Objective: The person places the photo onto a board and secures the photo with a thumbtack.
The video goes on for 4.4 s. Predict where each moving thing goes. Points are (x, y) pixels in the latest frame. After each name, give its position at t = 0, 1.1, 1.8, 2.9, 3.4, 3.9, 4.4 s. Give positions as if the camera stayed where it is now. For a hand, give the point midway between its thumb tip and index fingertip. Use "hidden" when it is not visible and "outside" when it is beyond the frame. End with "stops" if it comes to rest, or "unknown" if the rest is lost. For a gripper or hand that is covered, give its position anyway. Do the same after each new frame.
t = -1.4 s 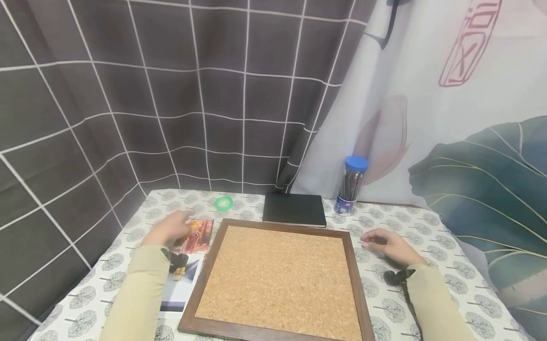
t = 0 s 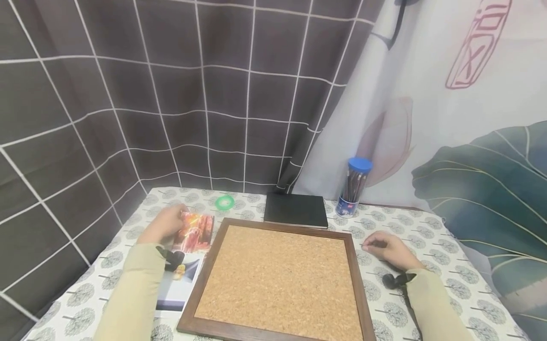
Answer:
dog photo with orange autumn background: (193, 233) (193, 203) (252, 241) (247, 253) stops
left hand: (186, 220) (180, 188) (245, 220) (246, 233) (247, 236) stops
right hand: (368, 248) (371, 239) (372, 239) (372, 238) (372, 239) (373, 239) (357, 223)

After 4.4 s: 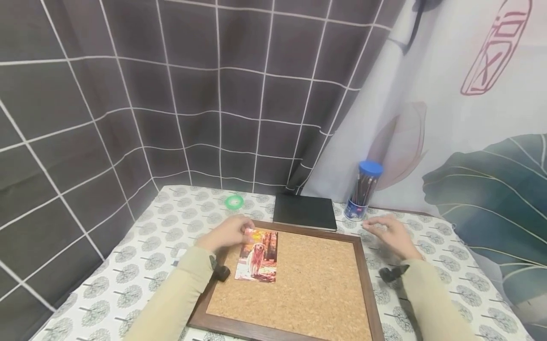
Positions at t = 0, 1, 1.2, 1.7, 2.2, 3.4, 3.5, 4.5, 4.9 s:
small thumbtack: (364, 224) (265, 231) (264, 233) (264, 233) (264, 233) (264, 232) (264, 232) (261, 231) (260, 231)
right hand: (367, 226) (268, 233) (267, 236) (267, 237) (268, 236) (268, 237) (268, 237) (265, 235) (264, 234)

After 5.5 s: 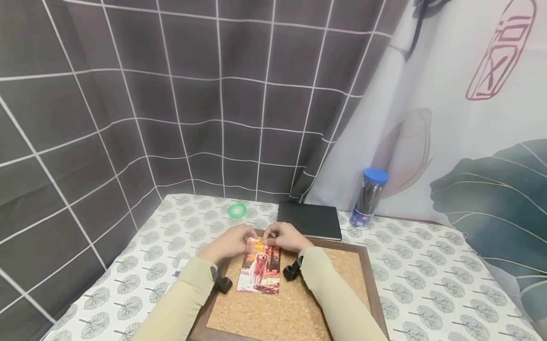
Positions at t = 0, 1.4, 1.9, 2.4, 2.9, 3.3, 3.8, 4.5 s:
white and navy photo with yellow figure: (179, 267) (179, 267) (179, 267) (179, 267) (179, 267) (186, 293) stops
left hand: (259, 247) (260, 249) (225, 223) (195, 260) (196, 269) (192, 270) (188, 272) (188, 272)
right hand: (267, 243) (270, 243) (322, 230) (396, 255) (390, 264) stops

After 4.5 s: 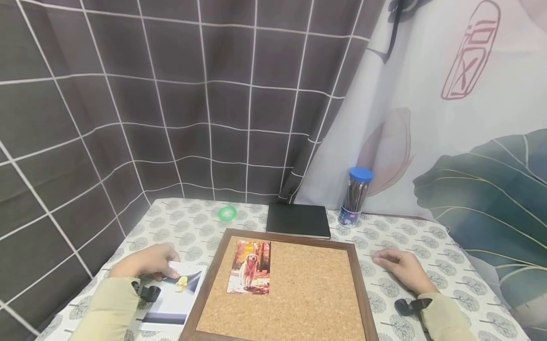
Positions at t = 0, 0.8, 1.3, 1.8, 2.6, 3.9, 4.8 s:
white and navy photo with yellow figure: (174, 296) (176, 291) (173, 287) (173, 290) (183, 260) (298, 270) (297, 272)
small thumbtack: hidden hidden hidden hidden (374, 253) (308, 227) (299, 246)
left hand: (178, 276) (178, 275) (176, 267) (176, 262) (182, 237) (293, 249) (294, 252)
right hand: (378, 258) (378, 258) (379, 259) (379, 259) (378, 254) (312, 229) (302, 247)

